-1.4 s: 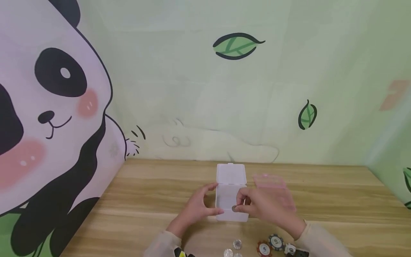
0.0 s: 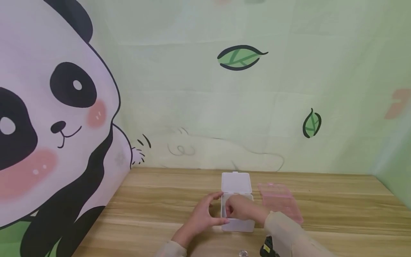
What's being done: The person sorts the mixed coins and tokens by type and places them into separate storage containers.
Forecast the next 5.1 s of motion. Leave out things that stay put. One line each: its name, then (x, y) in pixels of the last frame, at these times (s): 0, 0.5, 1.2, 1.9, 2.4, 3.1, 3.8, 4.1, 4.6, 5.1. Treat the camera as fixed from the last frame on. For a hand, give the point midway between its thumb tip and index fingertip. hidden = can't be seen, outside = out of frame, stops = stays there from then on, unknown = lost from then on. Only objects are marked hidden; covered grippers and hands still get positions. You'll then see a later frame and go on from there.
right hand: (226, 209) (227, 208) (229, 204) (235, 222) (237, 239) (239, 245) (239, 246) (239, 244) stops

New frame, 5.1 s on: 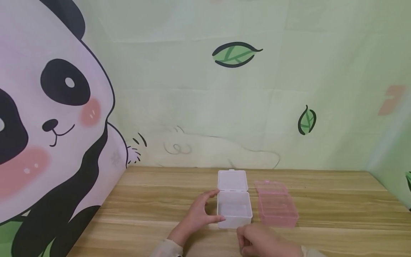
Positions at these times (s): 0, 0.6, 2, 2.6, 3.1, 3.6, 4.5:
right hand: (238, 240) (235, 214) (222, 203) (223, 203) (227, 201) (228, 197) (233, 201)

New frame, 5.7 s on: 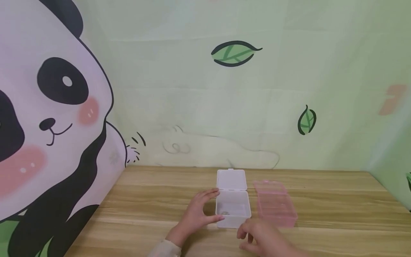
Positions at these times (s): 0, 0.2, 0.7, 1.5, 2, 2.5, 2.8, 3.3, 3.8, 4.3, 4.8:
right hand: (234, 234) (233, 239) (233, 250) (232, 255) (232, 255) unknown

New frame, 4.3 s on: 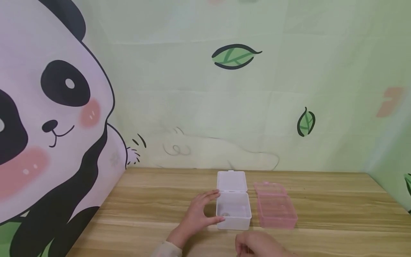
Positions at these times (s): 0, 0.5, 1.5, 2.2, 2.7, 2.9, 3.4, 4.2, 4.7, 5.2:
silver coin: hidden (239, 242) (235, 210) (229, 209) (227, 213) (226, 213) (226, 214) hidden hidden hidden
right hand: (234, 245) (233, 232) (232, 202) (226, 203) (226, 205) (226, 205) (227, 204) (226, 203) (227, 207) (229, 220)

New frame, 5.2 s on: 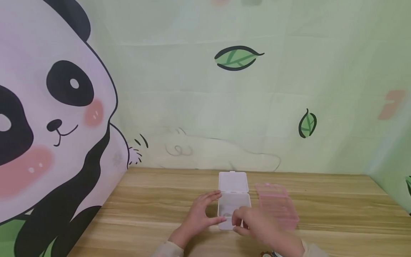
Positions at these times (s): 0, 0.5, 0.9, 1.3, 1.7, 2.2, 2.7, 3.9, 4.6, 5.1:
right hand: (230, 220) (230, 235) (230, 242) (229, 248) (227, 252) (225, 253) (225, 254) (225, 252) (227, 250) (228, 245)

